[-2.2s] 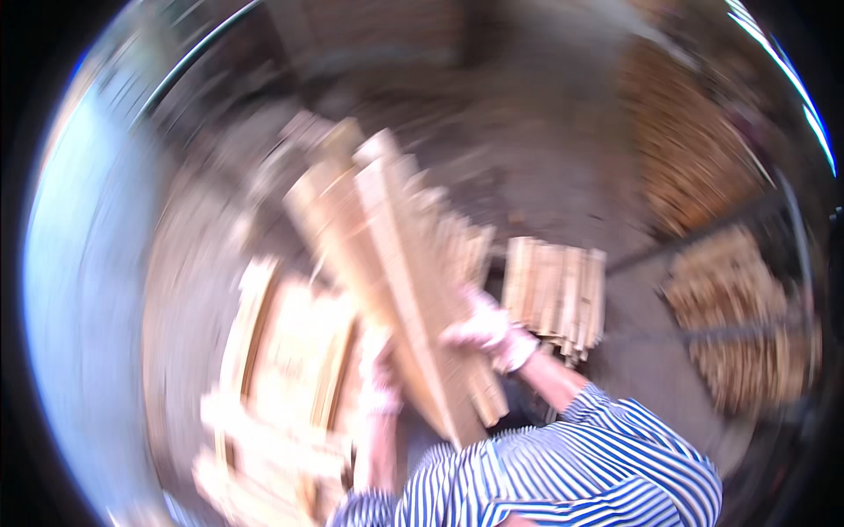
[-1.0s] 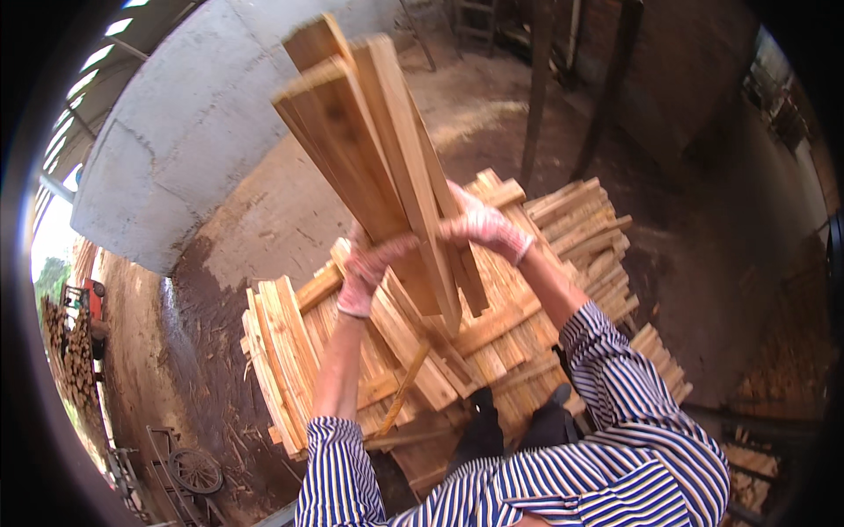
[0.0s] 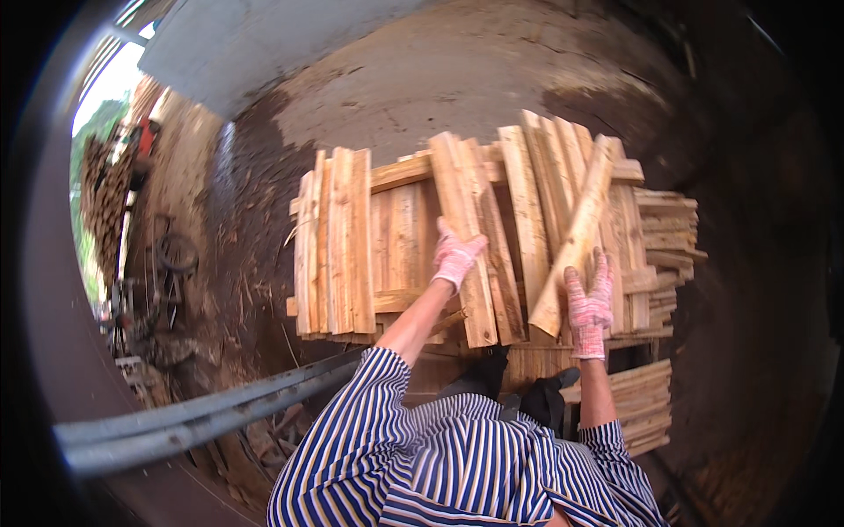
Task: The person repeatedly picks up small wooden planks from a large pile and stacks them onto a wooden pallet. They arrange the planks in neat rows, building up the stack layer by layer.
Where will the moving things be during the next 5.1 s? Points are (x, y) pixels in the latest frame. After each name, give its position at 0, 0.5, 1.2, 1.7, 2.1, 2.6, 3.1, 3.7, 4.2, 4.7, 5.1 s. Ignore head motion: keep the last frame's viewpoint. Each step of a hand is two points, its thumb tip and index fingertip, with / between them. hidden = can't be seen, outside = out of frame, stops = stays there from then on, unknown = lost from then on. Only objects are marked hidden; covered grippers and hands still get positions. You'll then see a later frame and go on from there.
tan wooden plank: hidden hidden hidden hidden hidden hidden (345, 251) (334, 238) (390, 235) (394, 228) (396, 238)
yellowish wooden plank: hidden hidden hidden hidden hidden hidden (305, 256) (305, 256) (305, 256) (305, 256) (332, 238)
left hand: (486, 240)/(433, 222) (480, 319)/(452, 278) (438, 474)/(437, 472) (400, 380)/(380, 372) (401, 358)/(387, 345) (428, 365)/(414, 352) (288, 295)/(283, 281) (311, 255)/(311, 248) (311, 263)/(300, 256) (309, 271)/(296, 261) (319, 264)/(302, 252)
right hand: (563, 269)/(598, 248) (569, 277)/(581, 230) (564, 265)/(578, 221) (567, 265)/(579, 221) (577, 268)/(594, 223) (574, 266)/(599, 225) (426, 265)/(449, 227) (338, 250)/(359, 230) (415, 249)/(425, 219) (379, 243)/(397, 218) (317, 261)/(331, 234)

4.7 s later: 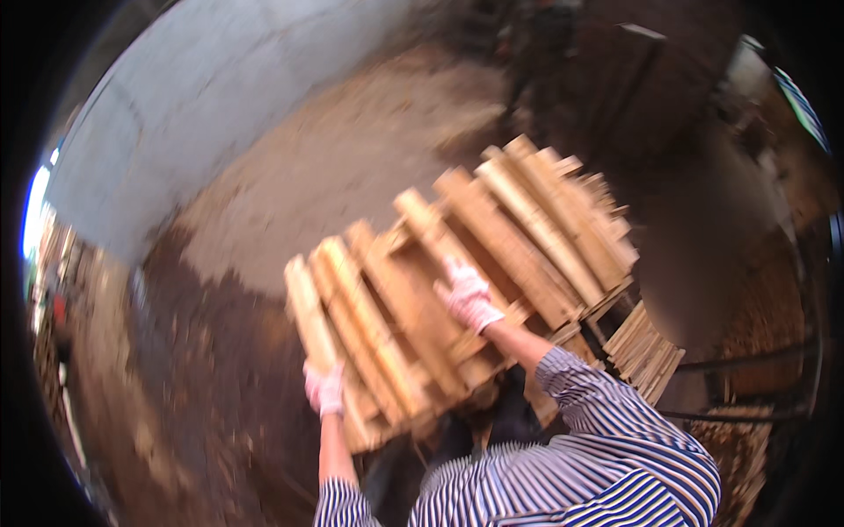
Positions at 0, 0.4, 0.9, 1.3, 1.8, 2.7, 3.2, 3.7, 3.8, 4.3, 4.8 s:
tan wooden plank: (455, 263) (459, 272) (459, 272) (459, 272) (459, 272) (459, 272) (492, 241) (380, 321) (380, 329) stops
flat wooden plank: (406, 310) (406, 310) (406, 310) (406, 310) (363, 337) stops
yellowish wooden plank: (373, 327) (377, 308) (335, 318) (336, 328) (344, 346) stops
light wooden plank: (326, 349) (326, 333) (288, 305) (317, 340) (322, 353) stops
reddish wooden plank: (508, 248) (508, 248) (508, 248) (508, 248) (508, 248) (508, 248) (508, 248) (508, 248) (508, 248) (514, 237) (402, 316)
left hand: (339, 368)/(317, 365) (350, 355)/(321, 352) (328, 349)/(302, 345) (333, 354)/(320, 348) (336, 358)/(317, 347) (331, 365)/(313, 350) (325, 365)/(307, 349) (329, 363)/(313, 350) (321, 369)/(306, 357) (329, 364)/(313, 352) (331, 363)/(319, 350)
right hand: (429, 293)/(437, 264) (355, 347)/(359, 314) (341, 354)/(342, 322) (344, 352)/(349, 327) (365, 339)/(368, 313) (395, 293)/(395, 263) (491, 241)/(486, 223) (379, 311)/(387, 282) (420, 277)/(424, 251) (514, 260)/(511, 233) (397, 307)/(408, 282)

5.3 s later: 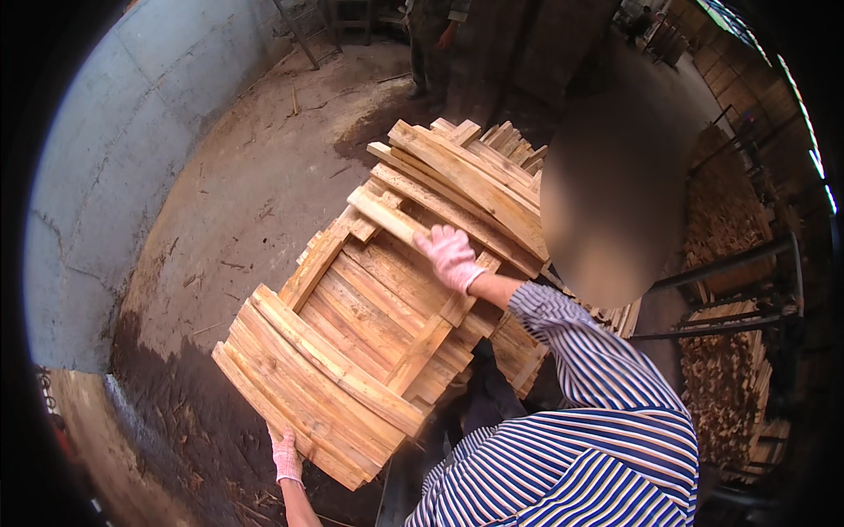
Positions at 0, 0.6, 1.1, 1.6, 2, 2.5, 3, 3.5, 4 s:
pale wooden plank: (419, 237) (333, 358) (333, 358) (333, 358) (333, 358) (333, 358) (341, 353) stops
thick wooden plank: (472, 182) (461, 186) (341, 337) (341, 350) (336, 354) (345, 331) stops
narrow wooden plank: hidden hidden (442, 222) (356, 323) (349, 321) (364, 288) (396, 276) (396, 276) (354, 317)
left hand: (289, 428)/(272, 419) (285, 435)/(267, 424) (292, 420)/(274, 409) (281, 388)/(287, 385) (280, 389)/(286, 393) (278, 390)/(279, 396) (278, 392)/(273, 398) (277, 395)/(278, 394) (276, 399)/(266, 407)
right hand: (433, 245)/(427, 232) (454, 212)/(442, 180) (329, 346)/(337, 301) (338, 334)/(338, 289) (323, 356)/(312, 328) (358, 297)/(349, 263) (333, 354)/(323, 318) (507, 319)/(507, 282) (348, 321)/(341, 280)

